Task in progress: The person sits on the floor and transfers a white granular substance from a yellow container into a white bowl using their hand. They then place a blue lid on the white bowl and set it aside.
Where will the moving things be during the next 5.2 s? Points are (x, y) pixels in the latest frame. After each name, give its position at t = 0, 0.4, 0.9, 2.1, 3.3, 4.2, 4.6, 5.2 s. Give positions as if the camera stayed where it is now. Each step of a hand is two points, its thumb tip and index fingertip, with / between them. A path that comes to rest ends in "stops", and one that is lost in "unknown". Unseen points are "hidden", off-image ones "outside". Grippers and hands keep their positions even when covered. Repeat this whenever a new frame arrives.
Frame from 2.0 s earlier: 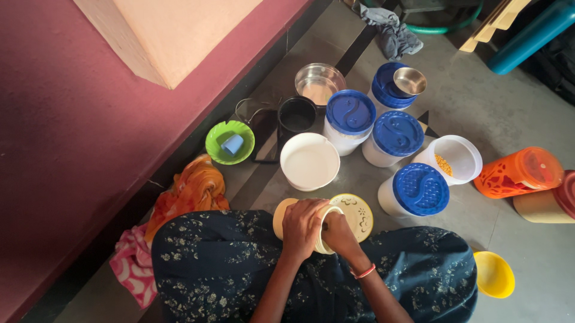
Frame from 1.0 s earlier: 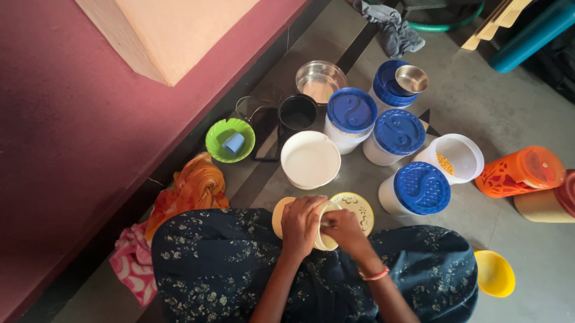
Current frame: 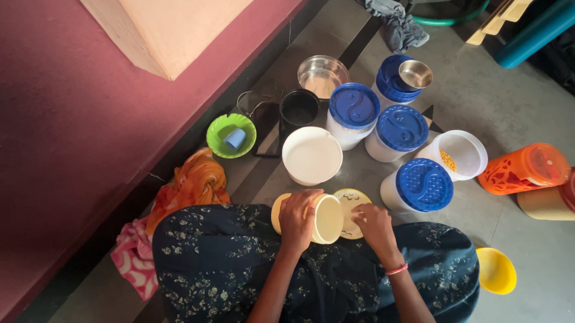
left hand: (313, 202)/(320, 191) (323, 210)/(331, 197) (324, 210)/(331, 197) (310, 200)/(317, 189) (326, 214)/(335, 200) (310, 201)/(317, 189) (311, 198)/(316, 188) (323, 207)/(329, 196)
right hand: (357, 213)/(355, 210) (318, 225)/(315, 218) (307, 228)/(305, 211) (357, 211)/(354, 205) (309, 229)/(305, 215) (354, 207)/(351, 202) (357, 208)/(355, 204) (323, 228)/(317, 220)

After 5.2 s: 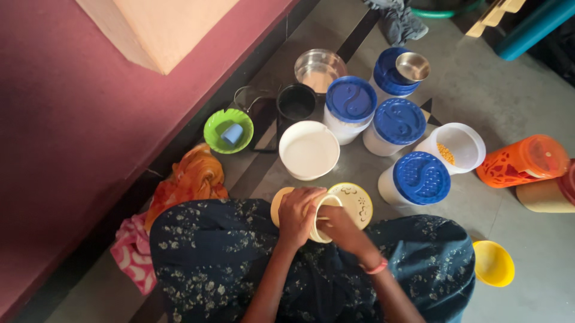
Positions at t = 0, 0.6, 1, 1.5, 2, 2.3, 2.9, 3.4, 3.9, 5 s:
left hand: (317, 202)/(324, 190) (319, 203)/(325, 191) (312, 200)/(321, 189) (303, 192)/(311, 183) (302, 192)/(310, 182) (309, 196)/(317, 186) (321, 209)/(328, 195) (318, 203)/(326, 191) (303, 195)/(310, 183) (305, 193)/(312, 183)
right hand: (318, 223)/(313, 215) (305, 222)/(303, 207) (311, 216)/(309, 209) (348, 202)/(347, 198) (353, 203)/(350, 198) (353, 209)/(351, 203) (309, 222)/(307, 210) (305, 219)/(305, 204) (344, 204)/(340, 199) (347, 205)/(348, 198)

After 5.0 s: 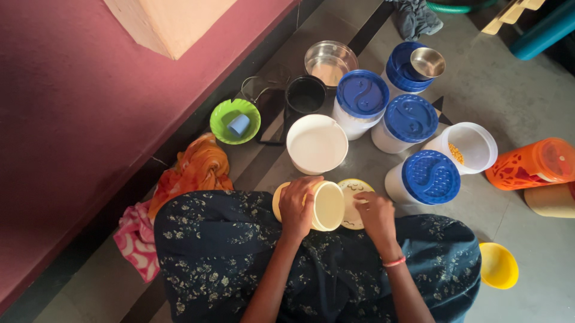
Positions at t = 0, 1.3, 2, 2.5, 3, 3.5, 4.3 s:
left hand: (314, 188)/(321, 178) (321, 192)/(328, 182) (316, 189)/(323, 180) (315, 190)/(323, 180) (322, 198)/(330, 185) (326, 200)/(334, 187) (310, 190)/(318, 179)
right hand: (354, 202)/(356, 195) (315, 209)/(311, 203) (375, 197)/(361, 194) (361, 204)/(354, 197) (327, 215)/(322, 208) (309, 217)/(308, 201) (324, 205)/(321, 201)

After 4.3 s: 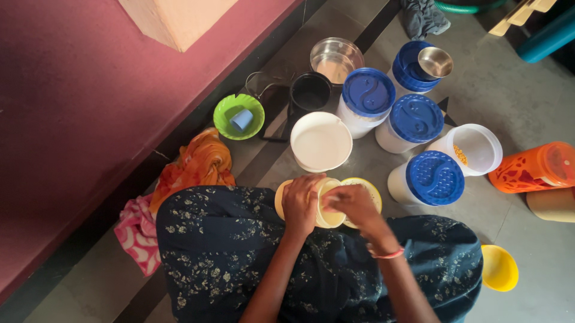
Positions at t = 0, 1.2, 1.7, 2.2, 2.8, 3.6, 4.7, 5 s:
left hand: (314, 187)/(323, 177) (319, 186)/(326, 177) (330, 198)/(340, 186) (329, 197)/(339, 184) (310, 185)/(319, 173) (310, 182)/(318, 172) (328, 197)/(338, 183) (329, 196)/(338, 184)
right hand: (328, 203)/(325, 199) (365, 198)/(363, 187) (316, 215)/(314, 200) (314, 212)/(315, 196) (343, 199)/(338, 198) (369, 196)/(363, 190) (312, 214)/(310, 199) (309, 216)/(307, 202)

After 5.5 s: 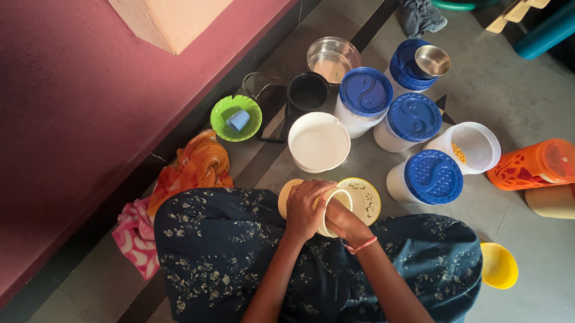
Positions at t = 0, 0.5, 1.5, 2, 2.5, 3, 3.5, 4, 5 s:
left hand: (326, 196)/(334, 183) (326, 194)/(333, 183) (322, 190)/(329, 181) (321, 189)/(328, 180) (317, 192)/(324, 182) (323, 199)/(328, 188) (331, 207)/(337, 193) (329, 202)/(337, 188) (312, 187)/(321, 178)
right hand: (313, 201)/(305, 200) (328, 196)/(324, 200) (366, 185)/(362, 190) (358, 203)/(349, 192) (355, 200)/(353, 192) (351, 208)/(347, 202) (311, 219)/(309, 208) (309, 217)/(309, 199) (363, 200)/(360, 196)

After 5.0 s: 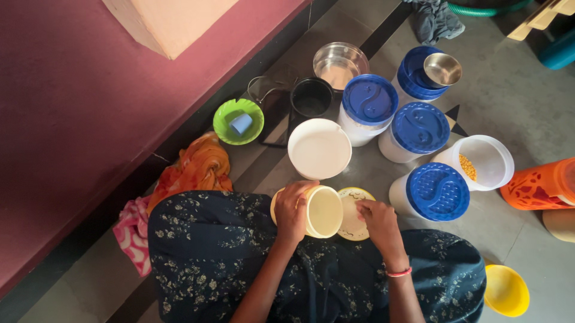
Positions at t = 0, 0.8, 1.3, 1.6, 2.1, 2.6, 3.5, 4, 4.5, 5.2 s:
left hand: (306, 194)/(316, 184) (320, 207)/(331, 194) (321, 210)/(334, 195) (318, 204)/(330, 190) (307, 196)/(317, 184) (305, 196)/(316, 183) (318, 202)/(328, 190) (321, 210)/(333, 195) (319, 210)/(332, 194) (306, 196)/(315, 183)
right hand: (360, 208)/(358, 203) (314, 219)/(311, 206) (307, 220)/(308, 205) (318, 214)/(317, 208) (361, 206)/(358, 201) (364, 207)/(361, 200) (346, 213)/(347, 207) (310, 218)/(309, 206) (311, 216)/(311, 202) (353, 204)/(351, 201)

